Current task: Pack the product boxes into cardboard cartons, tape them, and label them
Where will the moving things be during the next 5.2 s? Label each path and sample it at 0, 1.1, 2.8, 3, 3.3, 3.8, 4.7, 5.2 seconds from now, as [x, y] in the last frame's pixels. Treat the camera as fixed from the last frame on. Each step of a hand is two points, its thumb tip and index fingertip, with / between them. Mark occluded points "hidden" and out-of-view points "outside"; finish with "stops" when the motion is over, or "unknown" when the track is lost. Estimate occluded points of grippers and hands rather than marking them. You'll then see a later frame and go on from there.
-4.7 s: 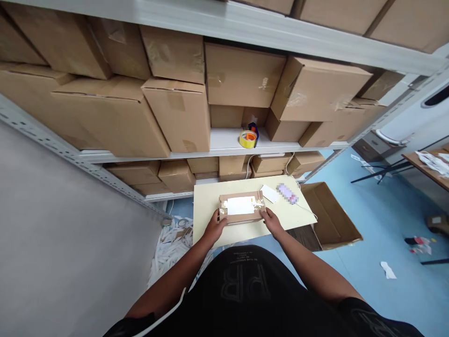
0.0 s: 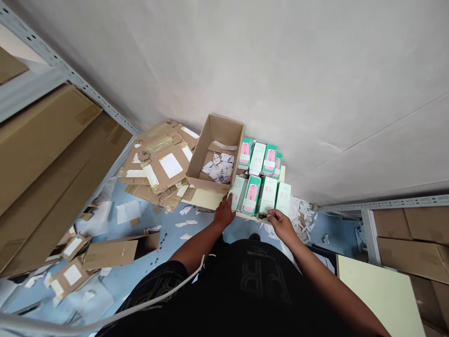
green product box: [236, 192] [239, 209] outside outside outside outside outside outside
left hand: [234, 211]/[231, 194] [236, 228]/[228, 207] outside outside outside/[406, 331] outside outside unknown
right hand: [268, 215]/[267, 214] [261, 214]/[259, 214] outside outside outside outside outside outside

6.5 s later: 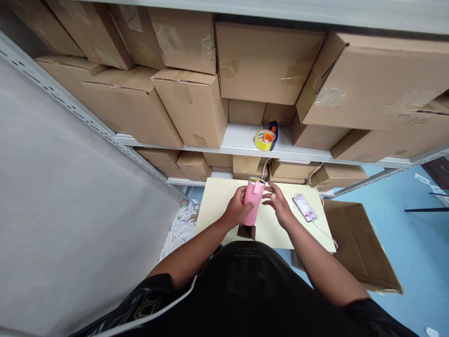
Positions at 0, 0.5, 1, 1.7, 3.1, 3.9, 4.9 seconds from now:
green product box: [246, 231] [243, 226] [248, 216] [248, 215] [239, 215] [218, 186] [221, 188]
pink tumbler: [252, 201] [275, 210] [261, 209] [249, 216] hidden hidden hidden
left hand: [255, 203]/[252, 189] [243, 224]/[238, 213] [246, 208]/[247, 213] [243, 209]/[245, 213] [237, 224]/[233, 208] unknown
right hand: [267, 195]/[263, 187] [284, 193]/[286, 187] [264, 206]/[272, 194] [248, 223]/[250, 208] [242, 225]/[240, 212] [222, 199]/[228, 188] [281, 233]/[280, 229]

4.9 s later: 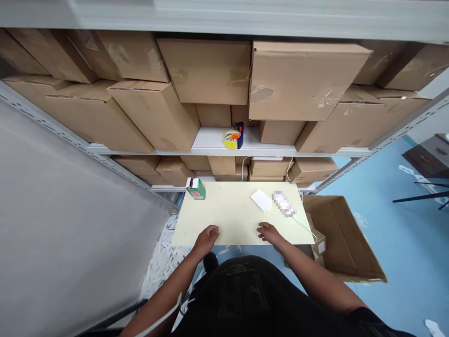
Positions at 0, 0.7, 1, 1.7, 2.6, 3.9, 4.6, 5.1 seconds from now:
blue and orange tape dispenser: [234, 138] [236, 139] [240, 164] [251, 222] hidden hidden hidden [249, 223]
left hand: [218, 232]/[219, 229] [202, 267]/[204, 263] [192, 269]/[194, 263] [211, 288]/[211, 280] outside unknown
right hand: [256, 229]/[258, 226] [233, 134]/[238, 138] unknown

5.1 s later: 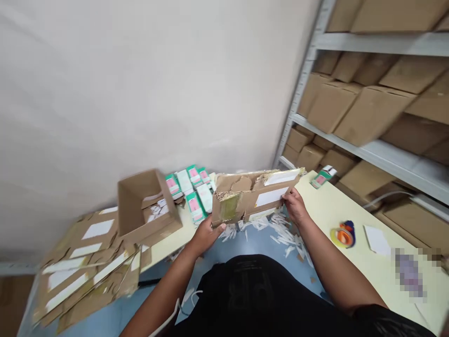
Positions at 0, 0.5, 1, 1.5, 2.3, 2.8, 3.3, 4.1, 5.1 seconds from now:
blue and orange tape dispenser: [343, 235] [343, 235] [343, 235] [343, 235] [343, 235] [343, 235] [339, 232] [320, 194] [320, 197]
used folding carton with white stickers: [254, 195] [308, 189] [326, 181] [332, 188] [326, 191] [322, 196] [320, 198] [316, 189] [317, 194]
left hand: [224, 225]/[224, 214] [284, 183]/[282, 180] [304, 175]/[310, 169] [316, 179]/[316, 174] [313, 177]/[315, 177] [309, 190]/[316, 188] [310, 194]/[313, 195] [316, 186]/[314, 190] [307, 198]/[315, 190]
right hand: [281, 196]/[280, 189] [334, 207]/[335, 205] [340, 202]/[342, 199] [357, 204]/[348, 205] [334, 204]/[341, 206] [324, 207]/[339, 207] [346, 230]/[349, 232] [325, 200]/[329, 189] [330, 204]/[330, 192]

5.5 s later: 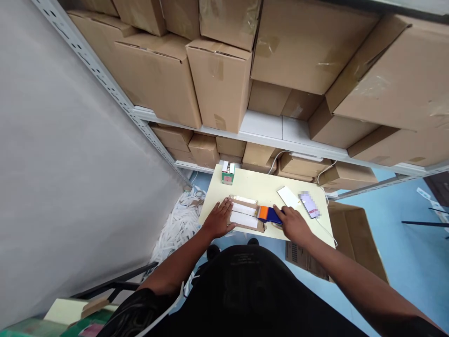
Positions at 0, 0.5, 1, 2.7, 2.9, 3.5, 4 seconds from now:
blue and orange tape dispenser: [270, 215] [275, 225] [281, 221] stops
left hand: [236, 225]/[235, 204] [237, 224]/[234, 204] [224, 224]/[220, 205] [239, 215]/[229, 201] [233, 210]/[227, 200] [220, 217]/[220, 215] [215, 237]/[214, 223]
right hand: [285, 220]/[274, 205] [284, 230]/[276, 214] [285, 225]/[287, 223] [263, 209]/[263, 215] [264, 214]/[263, 215] [265, 219]/[264, 223] [259, 216]/[259, 217]

